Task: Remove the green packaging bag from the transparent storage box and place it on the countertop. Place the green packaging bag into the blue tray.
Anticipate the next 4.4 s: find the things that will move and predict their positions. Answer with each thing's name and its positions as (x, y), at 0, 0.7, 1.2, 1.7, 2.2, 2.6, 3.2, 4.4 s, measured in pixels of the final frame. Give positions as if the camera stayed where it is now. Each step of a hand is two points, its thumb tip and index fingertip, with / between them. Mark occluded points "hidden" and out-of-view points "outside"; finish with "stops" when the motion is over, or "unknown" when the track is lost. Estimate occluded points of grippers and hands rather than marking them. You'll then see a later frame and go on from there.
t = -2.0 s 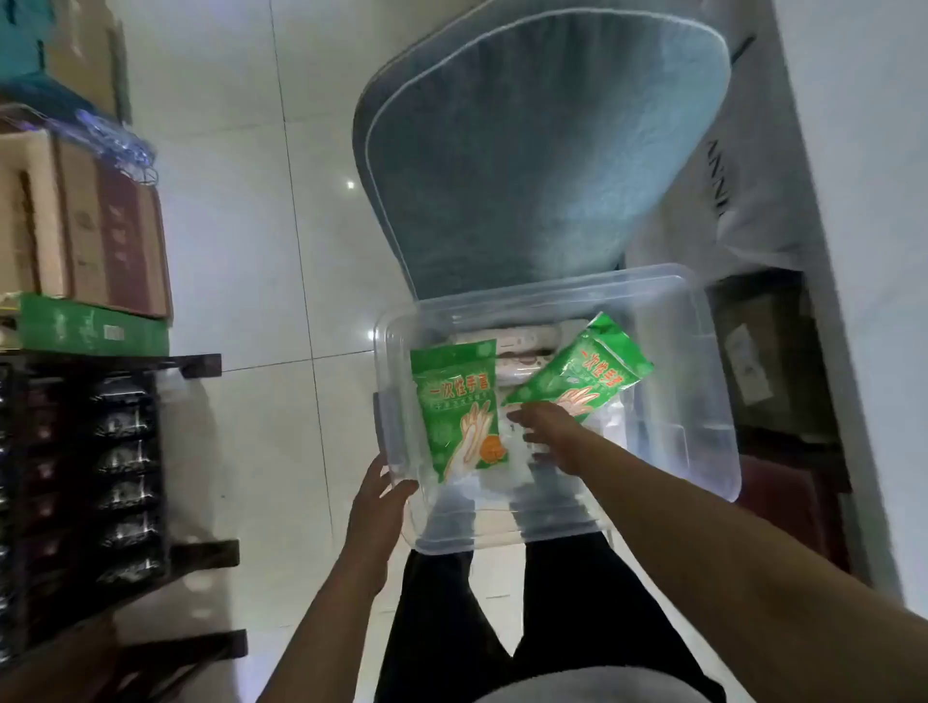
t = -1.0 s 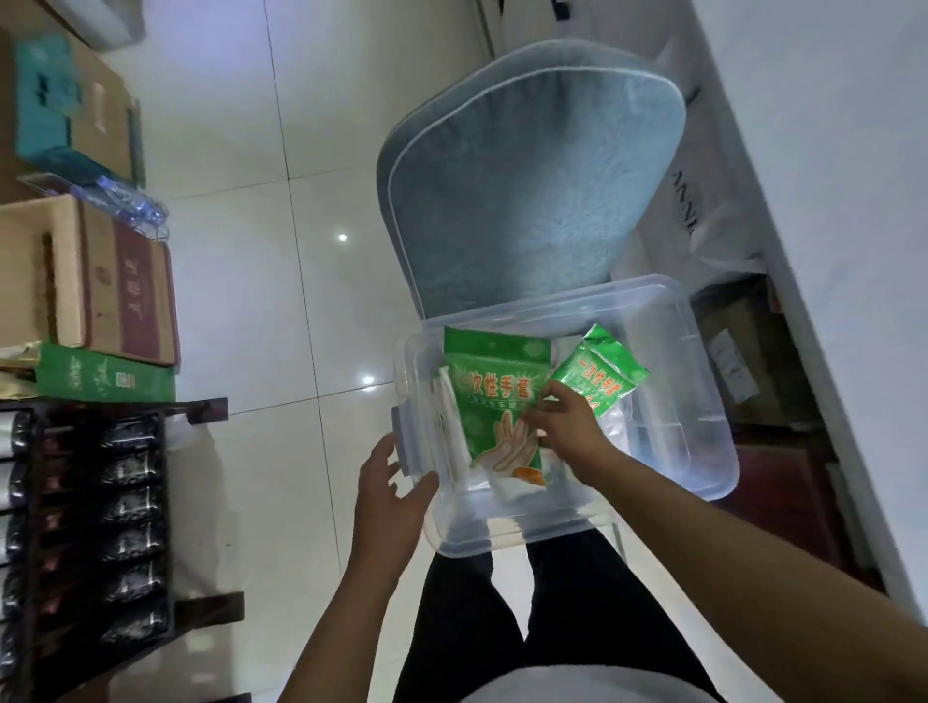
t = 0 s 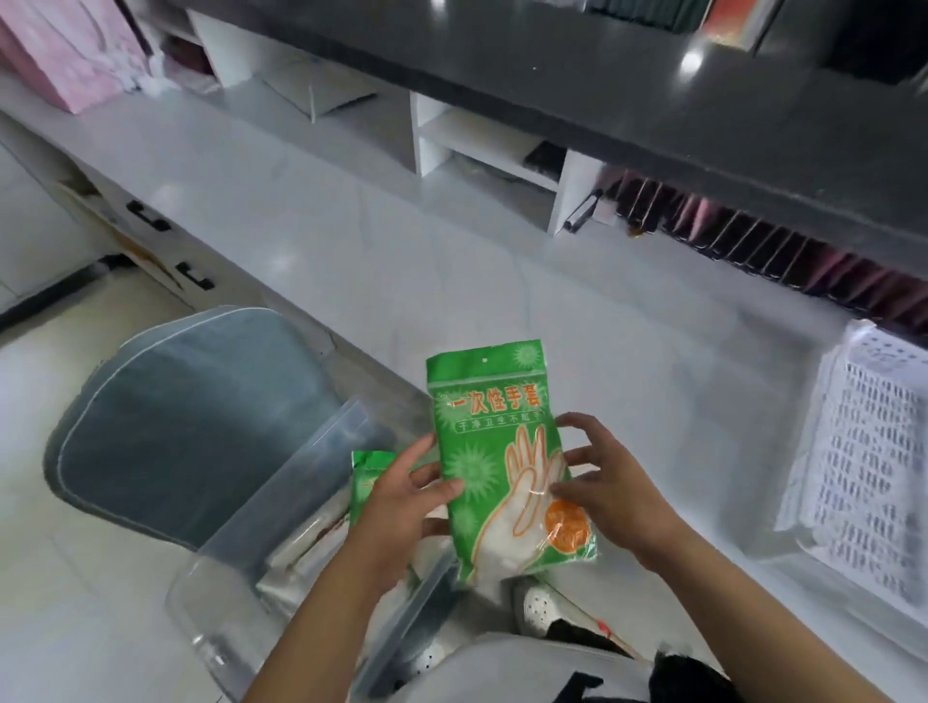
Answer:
green disposable glove packet: (508, 461) (583, 381) (587, 379) (587, 379) (587, 379) (587, 379) (587, 379) hidden
green disposable glove packet: (371, 481) (371, 481) (371, 481) (371, 481) (384, 503) (350, 478) (453, 404) (609, 383)
left hand: (465, 490)/(448, 435) (576, 432)/(561, 392) (426, 474)/(416, 441) (372, 562)/(359, 552) (365, 511)/(363, 506) (343, 503)/(342, 487) (404, 419)/(410, 387) (582, 393)/(564, 382)
right hand: (555, 491)/(549, 426) (625, 445)/(603, 404) (541, 467)/(524, 431) (465, 587)/(452, 537) (464, 585)/(465, 538) (428, 542)/(431, 513) (500, 423)/(497, 385) (636, 388)/(624, 375)

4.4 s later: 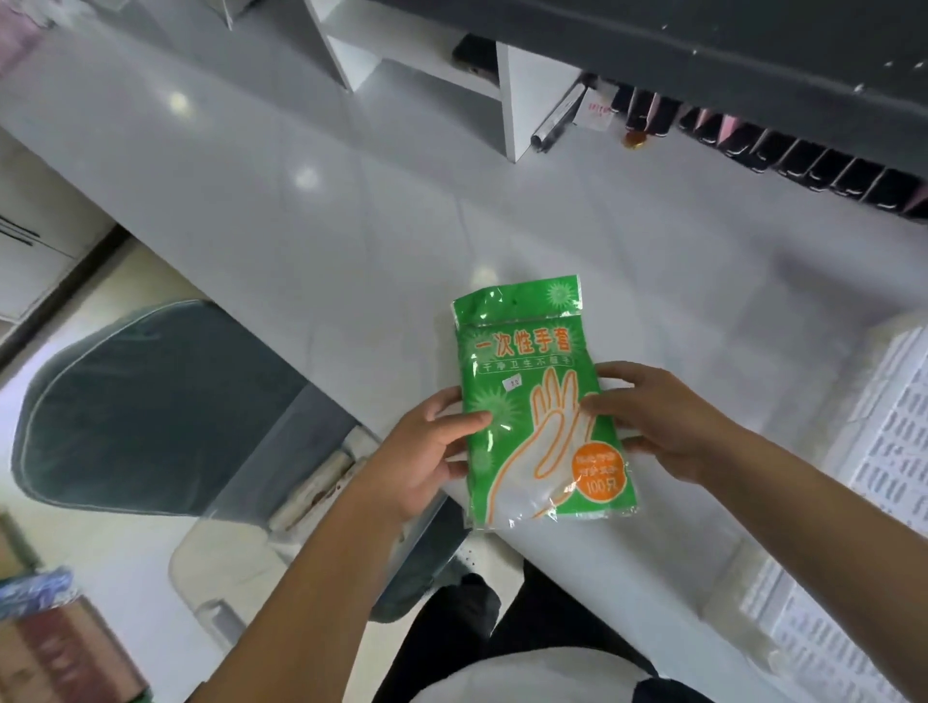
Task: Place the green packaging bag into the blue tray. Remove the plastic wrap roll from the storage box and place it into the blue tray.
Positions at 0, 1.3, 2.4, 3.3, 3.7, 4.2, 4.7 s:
green disposable glove packet: (539, 401) outside outside outside outside outside outside
left hand: (494, 423)/(489, 395) outside outside outside outside outside outside
right hand: (579, 404)/(574, 378) outside unknown

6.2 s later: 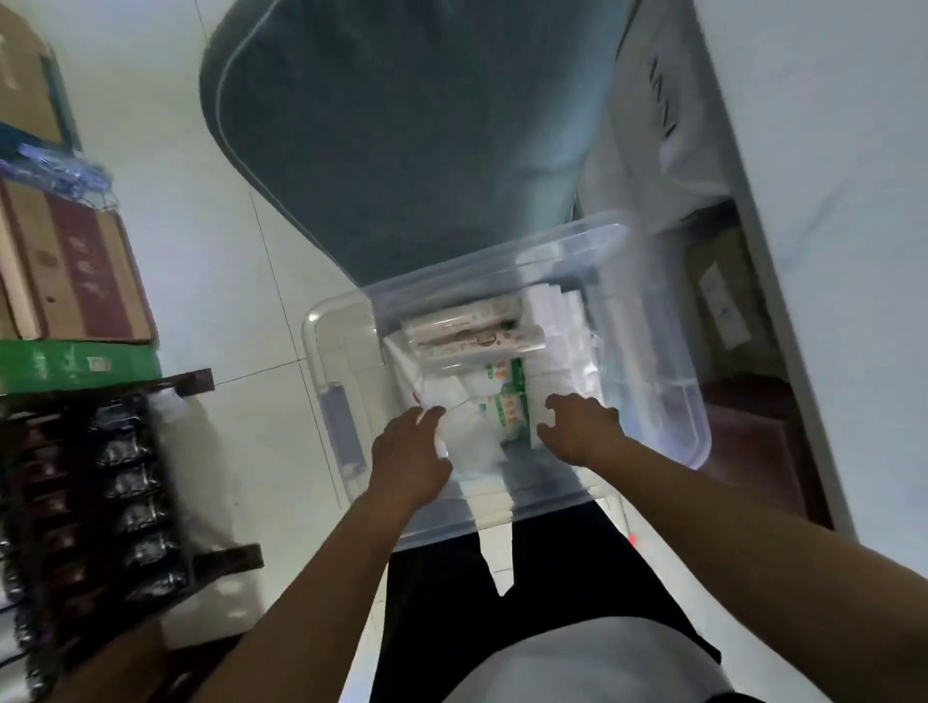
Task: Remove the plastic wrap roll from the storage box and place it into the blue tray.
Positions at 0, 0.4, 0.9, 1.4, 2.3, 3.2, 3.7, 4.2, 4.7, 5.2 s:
plastic wrap roll with printed label: (478, 348) (500, 341) (489, 379) (522, 402) (553, 406) (344, 568) outside outside outside outside
plastic wrap roll with printed label: (463, 317) (463, 317) (463, 317) (463, 317) (466, 350) (282, 488) outside outside hidden hidden
left hand: (444, 455)/(440, 401) (455, 372)/(472, 331) (503, 422)/(494, 388) (458, 361)/(446, 326) (464, 386)/(446, 363) (299, 567)/(319, 455) outside outside outside outside
right hand: (540, 424)/(548, 412) (539, 432)/(550, 420) (516, 385)/(527, 377) (524, 388)/(522, 389) (553, 388)/(552, 389) (355, 547)/(385, 486) outside outside unknown

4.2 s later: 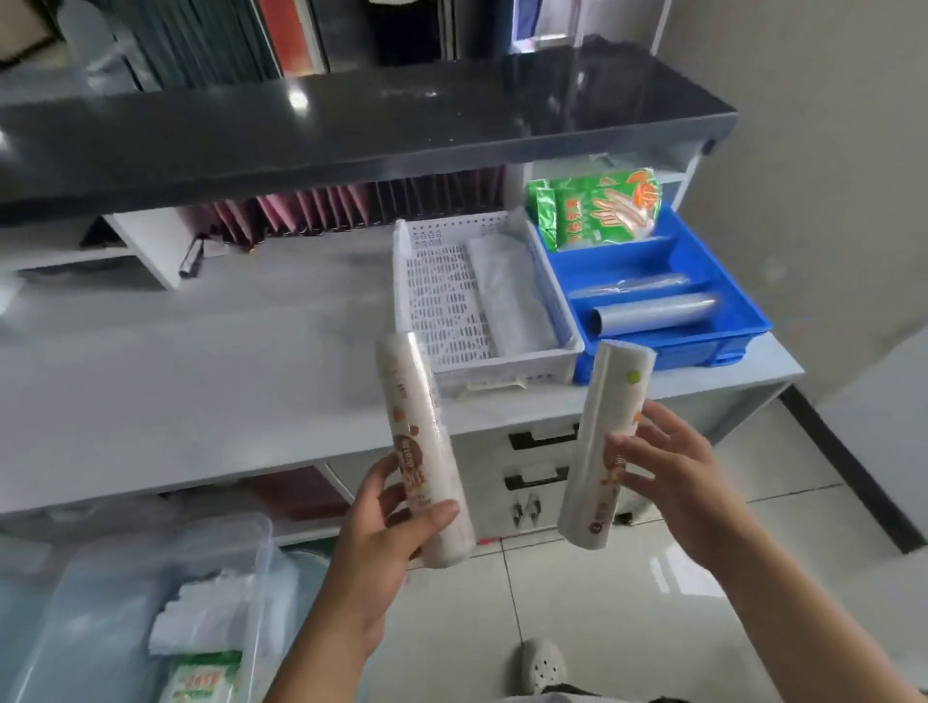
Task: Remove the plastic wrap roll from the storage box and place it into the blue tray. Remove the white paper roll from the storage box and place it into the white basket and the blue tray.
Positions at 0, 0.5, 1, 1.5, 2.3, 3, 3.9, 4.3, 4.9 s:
plastic wrap roll with printed label: (606, 444) (726, 320) (664, 327) (659, 346) (681, 337) (681, 337) (681, 337) hidden hidden
plastic wrap roll with printed label: (423, 448) (562, 317) (556, 244) (586, 214) (718, 283) (732, 275) (720, 314) hidden hidden
left hand: (458, 515)/(421, 450) (575, 369)/(545, 335) (568, 288)/(551, 271) (592, 262)/(573, 248) (644, 326)/(660, 290) (638, 269)/(640, 279) (536, 604)/(443, 578) outside outside
right hand: (614, 444)/(609, 401) (734, 352)/(731, 296) (675, 323)/(643, 302) (680, 331)/(647, 328) (754, 292)/(742, 276) (759, 297)/(744, 272) (566, 536)/(526, 474) outside/(364, 681) outside

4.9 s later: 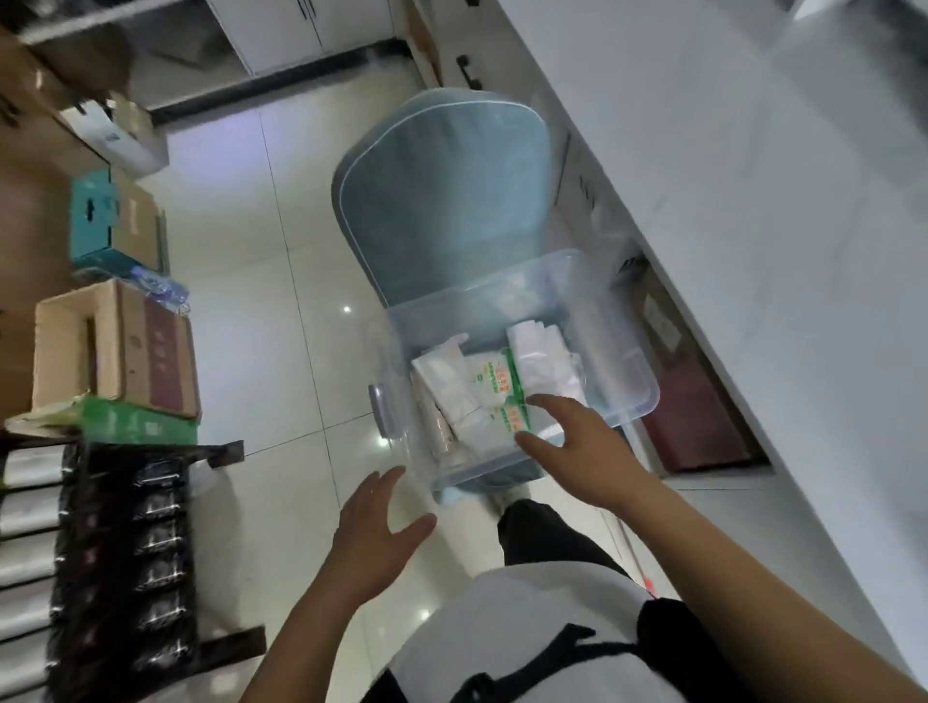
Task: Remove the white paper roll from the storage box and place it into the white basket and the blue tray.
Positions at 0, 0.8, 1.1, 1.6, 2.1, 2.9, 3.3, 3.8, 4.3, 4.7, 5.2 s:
large banded roll of white bags: (536, 365) (536, 365) (536, 365) (537, 374) (529, 377) (533, 372) (515, 352) (496, 325) outside outside outside
left hand: (431, 516)/(400, 465) (449, 434)/(443, 413) (481, 416)/(476, 402) (464, 433)/(464, 392) (474, 413)/(466, 396) (470, 417)/(465, 401) (467, 379)/(460, 364) (433, 413)/(453, 357) outside/(732, 640) outside outside
right hand: (519, 436)/(527, 397) (525, 420)/(545, 432) (528, 425)/(541, 421) (540, 383)/(560, 372) (546, 384)/(540, 379) (522, 382)/(531, 379) (519, 368)/(517, 358) (506, 336)/(509, 322) outside outside outside

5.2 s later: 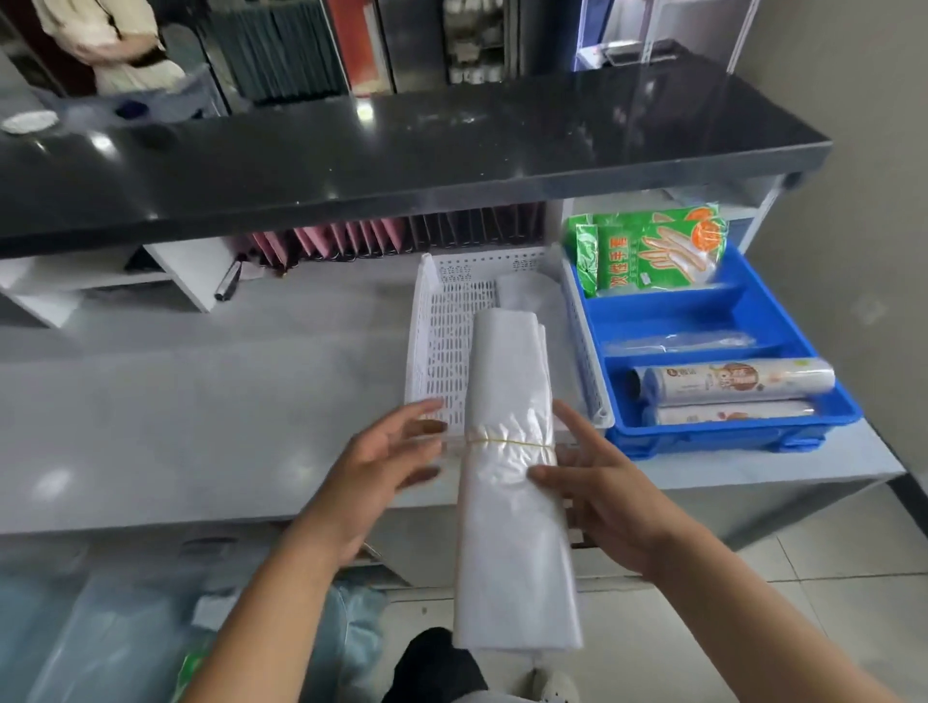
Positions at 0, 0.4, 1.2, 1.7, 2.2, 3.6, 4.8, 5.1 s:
large banded roll of white bags: (512, 471) (504, 362) (443, 348) (437, 345) (442, 350) hidden hidden hidden
small banded bundle of white bags: (227, 618) (227, 618) (227, 618) (227, 618) (227, 618) (227, 618) (215, 641) (183, 643)
left hand: (444, 446)/(445, 405) (415, 364)/(405, 331) (409, 372)/(414, 342) (408, 373)/(412, 346) (373, 551)/(332, 515) outside outside outside
right hand: (528, 481)/(531, 401) (518, 373)/(530, 318) (466, 384)/(470, 342) (453, 399)/(461, 360) (401, 531)/(385, 472) outside/(202, 691) (224, 645)/(231, 627) (202, 628)/(211, 622)

